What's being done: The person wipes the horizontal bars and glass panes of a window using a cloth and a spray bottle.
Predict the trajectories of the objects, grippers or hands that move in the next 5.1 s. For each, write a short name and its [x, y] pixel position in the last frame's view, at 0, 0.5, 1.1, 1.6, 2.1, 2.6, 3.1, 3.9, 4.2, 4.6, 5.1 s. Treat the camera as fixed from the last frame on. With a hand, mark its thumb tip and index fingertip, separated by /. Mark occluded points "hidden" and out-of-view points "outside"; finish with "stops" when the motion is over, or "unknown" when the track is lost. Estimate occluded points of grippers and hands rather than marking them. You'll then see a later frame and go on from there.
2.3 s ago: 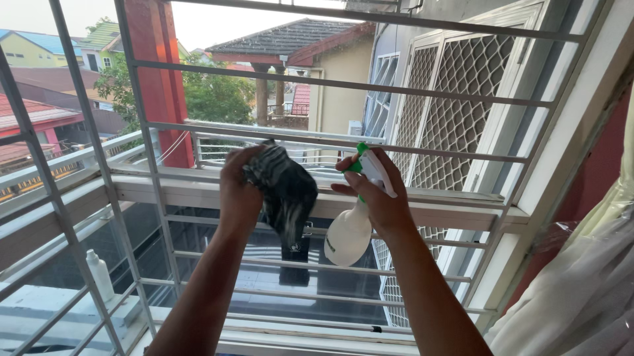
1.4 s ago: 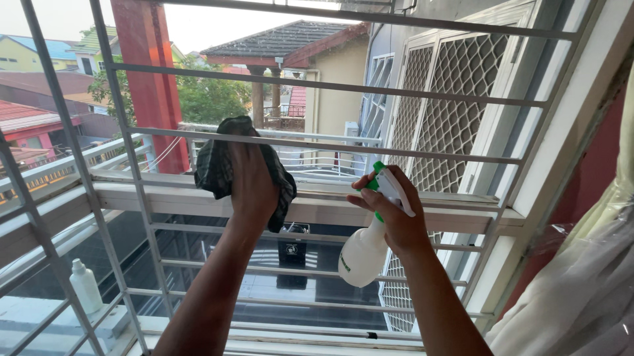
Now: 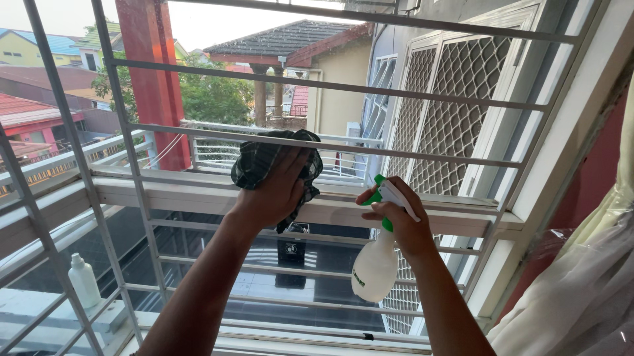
dark green checked cloth: [275, 168] [278, 165] [280, 168] [283, 167] [288, 170] [287, 168] [291, 168] [292, 165] [294, 171] [297, 170] [306, 172]
white spray bottle with green trigger: [379, 247] [392, 243] [389, 242] [392, 242] [393, 244] [397, 245] [398, 247] [406, 247] stops
left hand: [301, 180]/[306, 151] [304, 178]/[309, 145] [310, 184]/[311, 147] [313, 182]/[315, 147] [319, 184]/[322, 149] [318, 181]/[318, 144] [318, 183]/[321, 147] [323, 182]/[324, 144] [320, 185]/[326, 150] [326, 185]/[330, 148] [336, 186]/[337, 151]
right hand: [378, 205]/[370, 190] [388, 204]/[383, 190] [389, 203]/[384, 191] [393, 201]/[385, 184] [394, 201]/[386, 185] [399, 200]/[390, 187] [398, 200]/[391, 190] [403, 200]/[397, 191] stops

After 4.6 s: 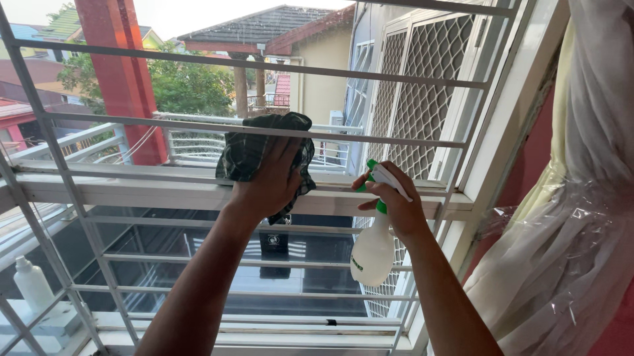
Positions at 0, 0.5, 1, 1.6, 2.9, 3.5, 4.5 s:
dark green checked cloth: [266, 156] [275, 158] [279, 148] [282, 150] [283, 155] [282, 152] [280, 158]
white spray bottle with green trigger: [375, 232] [376, 234] [381, 235] [385, 234] [392, 232] [381, 233] [381, 229]
left hand: [296, 171]/[298, 133] [306, 172]/[306, 136] [313, 163]/[311, 127] [313, 165]/[311, 132] [312, 166]/[312, 131] [314, 165]/[311, 128] [312, 168]/[308, 134]
right hand: [371, 184]/[364, 174] [372, 186]/[365, 176] [378, 187]/[371, 175] [383, 187]/[376, 174] [390, 184]/[381, 170] [379, 185]/[375, 178] [381, 181]/[375, 174]

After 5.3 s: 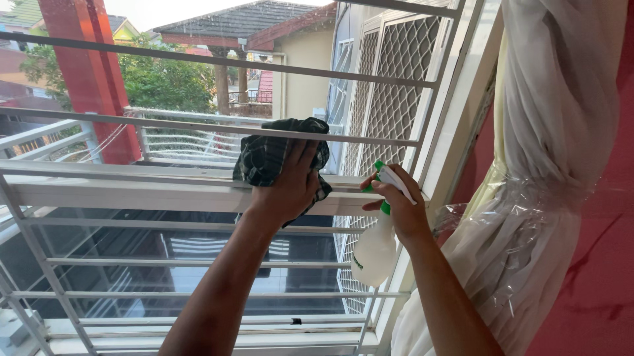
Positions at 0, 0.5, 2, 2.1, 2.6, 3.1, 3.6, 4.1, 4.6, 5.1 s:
dark green checked cloth: [282, 161] [286, 164] [317, 160] [318, 160] [299, 152] [260, 153] [244, 149] [232, 150] [213, 150] [169, 147]
white spray bottle with green trigger: [377, 232] [381, 234] [386, 233] [384, 233] [384, 231] [373, 232] [362, 234] [355, 233] [349, 236] [339, 233]
left hand: [313, 173]/[312, 140] [319, 175]/[321, 146] [344, 179]/[354, 157] [343, 175]/[356, 155] [328, 169]/[335, 135] [290, 167]/[294, 130] [277, 165]/[278, 127] [266, 165]/[266, 126] [248, 163]/[245, 125] [209, 158]/[195, 115]
right hand: [377, 184]/[372, 175] [378, 183]/[372, 175] [387, 180]/[381, 170] [386, 181]/[381, 170] [387, 181]/[383, 173] [375, 180]/[370, 176] [362, 180]/[357, 177] [354, 182]/[349, 176] [345, 184]/[340, 187] [339, 189]/[330, 178]

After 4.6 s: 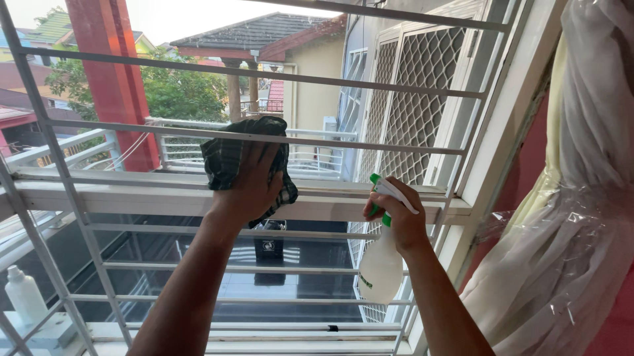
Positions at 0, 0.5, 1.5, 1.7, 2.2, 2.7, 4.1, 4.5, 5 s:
dark green checked cloth: [247, 162] [206, 160] [175, 157] [193, 160] [213, 153] [229, 161] [226, 172] [224, 173] [234, 166]
white spray bottle with green trigger: [382, 247] [372, 245] [374, 240] [374, 239] [378, 243] [380, 242] [363, 239] stops
left hand: [279, 175]/[277, 137] [243, 170]/[231, 128] [212, 166]/[198, 124] [230, 169]/[219, 127] [251, 161]/[242, 121] [264, 172]/[266, 136] [266, 179]/[265, 148] [266, 183]/[265, 165] [275, 176]/[275, 151]
right hand: [377, 195]/[372, 198] [372, 200]/[362, 189] [379, 199]/[366, 184] [376, 200]/[364, 186] [377, 206]/[367, 193] [378, 203]/[368, 188] [362, 201]/[357, 188] stops

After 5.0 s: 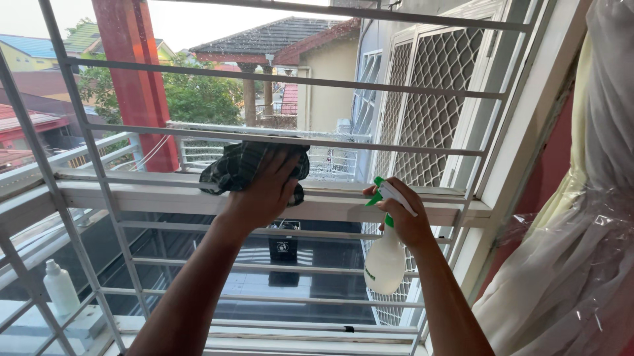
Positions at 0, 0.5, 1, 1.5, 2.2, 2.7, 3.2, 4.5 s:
dark green checked cloth: [255, 171] [264, 144] [270, 134] [284, 156] [294, 167] [295, 153] [290, 140] [303, 160]
white spray bottle with green trigger: [386, 243] [385, 243] [386, 242] [387, 243] [388, 244] [389, 244] [400, 242] [405, 241]
left hand: [294, 180]/[294, 156] [303, 164]/[301, 124] [310, 158]/[308, 116] [319, 182]/[324, 155] [332, 197]/[328, 188] [324, 171]/[334, 147] [325, 155]/[327, 119] [335, 179]/[345, 165]
right hand: [382, 205]/[374, 193] [382, 207]/[373, 193] [382, 206]/[372, 193] [383, 206]/[374, 192] [385, 206]/[377, 192] [385, 206]/[377, 192] [401, 200]/[389, 185] [403, 199]/[395, 189]

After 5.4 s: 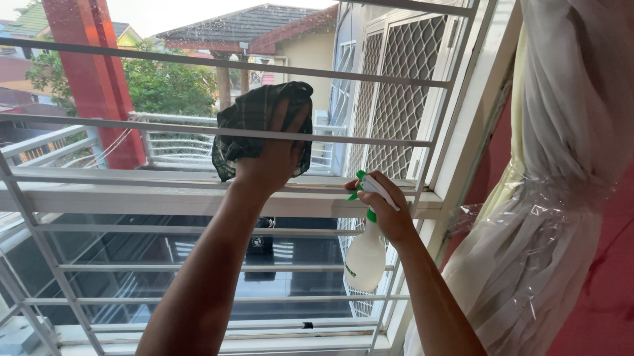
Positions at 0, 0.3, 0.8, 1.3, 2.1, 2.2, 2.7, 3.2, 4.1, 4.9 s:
dark green checked cloth: [263, 131] [267, 138] [280, 159] [274, 162] [266, 131] [264, 124] [274, 145] [290, 157] [311, 131] [333, 142]
white spray bottle with green trigger: [368, 239] [372, 241] [379, 234] [380, 236] [383, 237] [383, 237] [383, 239] [383, 238] [386, 238] [403, 240]
left hand: [299, 147]/[307, 109] [305, 153]/[310, 118] [318, 174]/[321, 149] [319, 180]/[316, 162] [306, 142]/[311, 111] [305, 138]/[311, 105] [315, 167]/[312, 138] [333, 181]/[334, 155] [346, 149]/[357, 114] [355, 175]/[378, 148]
right hand: [365, 197]/[356, 185] [368, 198]/[360, 189] [375, 191]/[368, 181] [376, 191]/[369, 179] [379, 191]/[371, 181] [378, 192]/[371, 180] [382, 191]/[374, 181] [382, 191]/[373, 179] [383, 189]/[376, 181] [407, 186]/[397, 179]

